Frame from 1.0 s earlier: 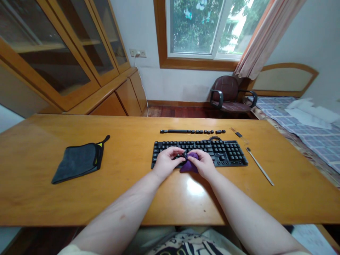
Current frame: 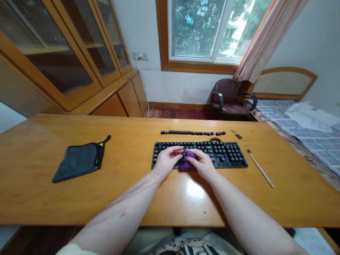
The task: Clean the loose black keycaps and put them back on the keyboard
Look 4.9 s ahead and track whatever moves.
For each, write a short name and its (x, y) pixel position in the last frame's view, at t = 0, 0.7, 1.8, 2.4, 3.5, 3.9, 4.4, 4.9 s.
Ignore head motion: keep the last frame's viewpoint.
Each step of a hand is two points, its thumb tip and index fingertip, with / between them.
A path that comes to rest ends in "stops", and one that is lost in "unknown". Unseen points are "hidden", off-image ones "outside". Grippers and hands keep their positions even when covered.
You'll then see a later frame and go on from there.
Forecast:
black keycap: (184, 154) (185, 156) (184, 157) (185, 158) (184, 157) (156, 162) (155, 164) (155, 166)
left hand: (183, 156)/(183, 149) (184, 158)/(184, 152) (185, 160)/(186, 152) (185, 162)/(187, 154) (180, 157)/(183, 154) (155, 161)/(157, 157) (152, 165)/(155, 161) (152, 164)/(156, 161)
right hand: (188, 158)/(186, 151) (189, 158)/(186, 156) (188, 158)/(188, 154) (188, 159)/(190, 158) (189, 156)/(193, 155) stops

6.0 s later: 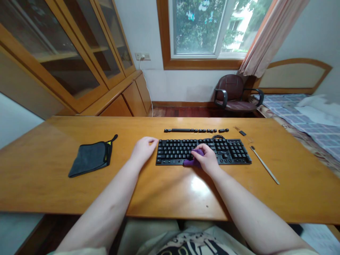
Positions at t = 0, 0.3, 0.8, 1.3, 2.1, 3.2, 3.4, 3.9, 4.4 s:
purple cleaning cloth: (193, 160) (193, 160) (192, 161) (190, 161) (189, 157) (192, 162) (189, 163) (188, 165) (187, 166)
black keycap: (166, 131) (166, 131) (163, 129) (167, 143) (186, 157) stops
left hand: (158, 142)/(158, 143) (162, 129)/(161, 125) (165, 132)/(164, 129) (166, 146)/(165, 142) (187, 162)/(188, 157) (185, 159)/(187, 153) (185, 159)/(187, 153) (184, 158)/(187, 151) (185, 158)/(184, 154)
right hand: (192, 152)/(195, 152) (192, 152)/(194, 152) (192, 153)/(193, 152) (190, 156)/(189, 147) (192, 154)/(193, 146) (198, 153)/(200, 153) (195, 155)/(193, 154) (188, 158)/(189, 155) (188, 159)/(187, 153)

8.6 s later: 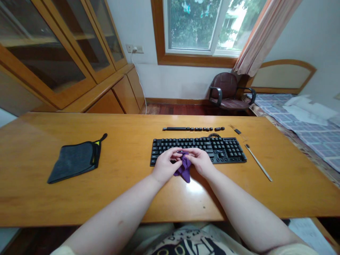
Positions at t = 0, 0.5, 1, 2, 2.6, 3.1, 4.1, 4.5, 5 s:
black keycap: (181, 157) (180, 156) (182, 154) (166, 148) (157, 161) stops
left hand: (180, 161)/(182, 150) (182, 160)/(181, 152) (181, 157)/(181, 151) (169, 151)/(166, 145) (158, 164)/(162, 156) (159, 164)/(162, 161) (158, 163)/(159, 160) stops

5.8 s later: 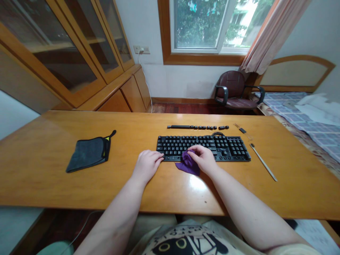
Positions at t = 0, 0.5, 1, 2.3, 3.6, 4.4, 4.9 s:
black keycap: (169, 127) (169, 127) (169, 127) (169, 127) (187, 150) stops
left hand: (163, 158)/(164, 156) (163, 159)/(165, 157) (163, 159)/(164, 157) (163, 122)/(161, 119) (186, 154)/(186, 148) (187, 156)/(184, 153) (186, 156)/(185, 154)
right hand: (189, 153)/(188, 152) (189, 153)/(188, 151) (189, 153)/(188, 151) (190, 153)/(188, 152) (194, 148)/(192, 146) (190, 153)/(190, 149) (189, 155)/(190, 154)

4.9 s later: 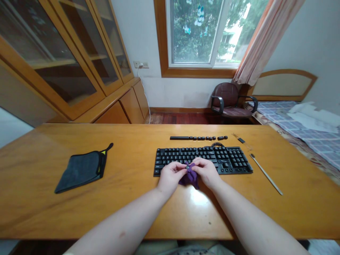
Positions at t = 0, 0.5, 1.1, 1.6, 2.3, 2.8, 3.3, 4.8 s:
purple cleaning cloth: (190, 176) (190, 176) (192, 171) (191, 169) (190, 176) (190, 176) (191, 173) (192, 176)
left hand: (187, 170)/(185, 167) (186, 168)/(186, 165) (186, 167)/(189, 161) (187, 167)/(186, 161) (187, 169)/(184, 166) (188, 168)/(184, 165) (188, 169)/(185, 163) (189, 175)/(192, 169)
right hand: (190, 169)/(191, 168) (190, 166)/(191, 166) (193, 162)/(192, 160) (194, 162)/(192, 159) (190, 169)/(191, 168) (191, 166)/(191, 167) (192, 165)/(192, 163) (192, 162)/(198, 165)

